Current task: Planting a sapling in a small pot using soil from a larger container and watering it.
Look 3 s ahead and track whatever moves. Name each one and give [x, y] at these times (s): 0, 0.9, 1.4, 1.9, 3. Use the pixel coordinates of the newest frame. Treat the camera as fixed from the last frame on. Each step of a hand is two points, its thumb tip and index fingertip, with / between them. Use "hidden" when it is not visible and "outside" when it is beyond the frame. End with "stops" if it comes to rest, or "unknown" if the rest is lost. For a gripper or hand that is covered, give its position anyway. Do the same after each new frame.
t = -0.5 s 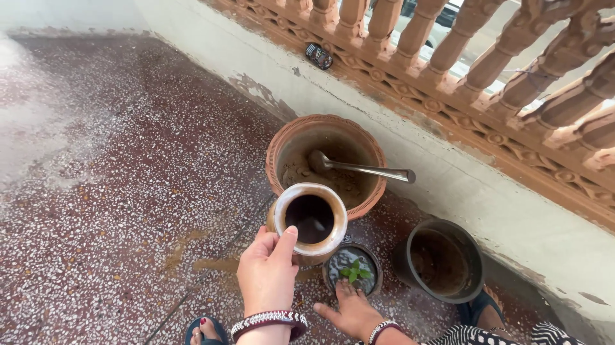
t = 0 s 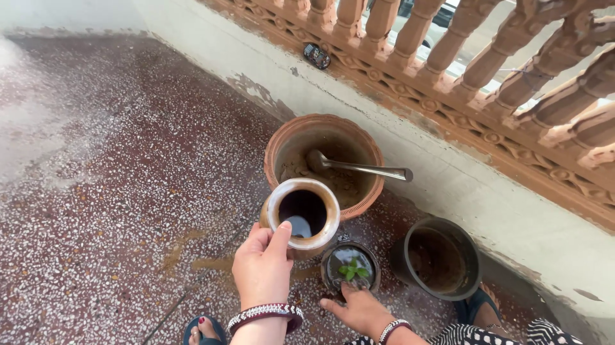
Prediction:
right hand: [323, 303]/[346, 286] [361, 310]/[382, 275] [358, 305]/[373, 260] [308, 279]/[335, 267] [309, 324]/[314, 282]

